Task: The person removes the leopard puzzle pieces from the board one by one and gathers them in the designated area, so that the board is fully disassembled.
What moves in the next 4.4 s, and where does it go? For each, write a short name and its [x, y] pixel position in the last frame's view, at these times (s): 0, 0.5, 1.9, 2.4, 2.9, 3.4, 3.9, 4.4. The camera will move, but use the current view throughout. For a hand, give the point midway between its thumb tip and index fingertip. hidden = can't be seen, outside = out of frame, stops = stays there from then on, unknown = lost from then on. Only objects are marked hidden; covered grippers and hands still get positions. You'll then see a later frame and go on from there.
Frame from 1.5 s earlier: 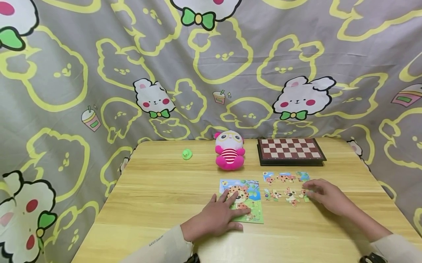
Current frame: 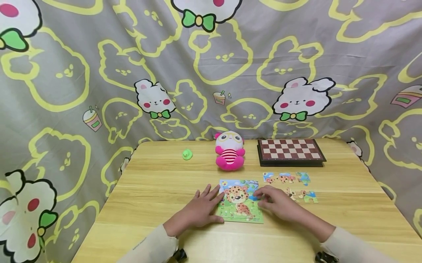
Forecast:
green grass corner puzzle piece: [227, 213] [227, 213] [227, 212] [226, 211] [226, 210] [229, 208] [234, 207] [248, 209]
right hand: [256, 201] [238, 205] [228, 212] [229, 210] [229, 206] [232, 203] [237, 201] [250, 202]

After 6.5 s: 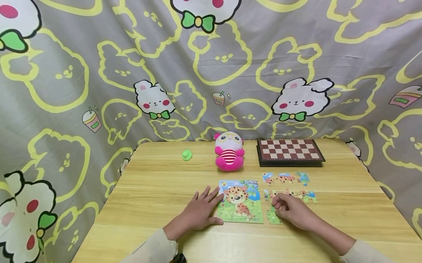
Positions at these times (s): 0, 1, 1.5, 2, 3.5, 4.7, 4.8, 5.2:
right hand: [275, 212] [255, 208] [242, 207] [241, 211] [240, 213] [240, 209] [239, 208] [240, 206]

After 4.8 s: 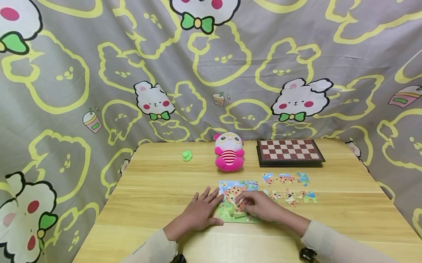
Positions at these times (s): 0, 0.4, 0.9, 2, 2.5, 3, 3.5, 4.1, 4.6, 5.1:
leopard body puzzle piece: [239, 210] [240, 208] [247, 209] [285, 212] [297, 216] stops
right hand: [239, 209] [240, 206] [248, 206] [287, 209] [297, 213] [298, 216] [298, 215] [293, 212] [271, 207] [251, 208]

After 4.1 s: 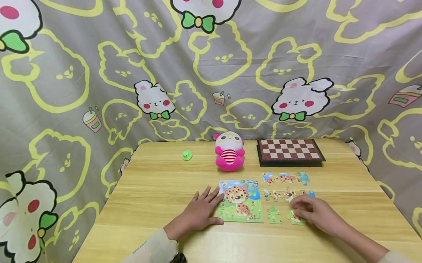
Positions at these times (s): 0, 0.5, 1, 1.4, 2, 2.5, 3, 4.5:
right hand: [293, 211] [271, 207] [251, 207] [246, 210] [246, 215] [246, 215] [246, 214] [257, 206]

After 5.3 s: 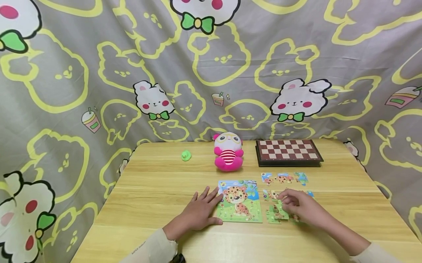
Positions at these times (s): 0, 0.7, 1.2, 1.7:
green corner puzzle piece with leopard tail: [282, 210] [306, 212] [317, 214] [317, 216]
right hand: [281, 205] [306, 207] [318, 210] [316, 211]

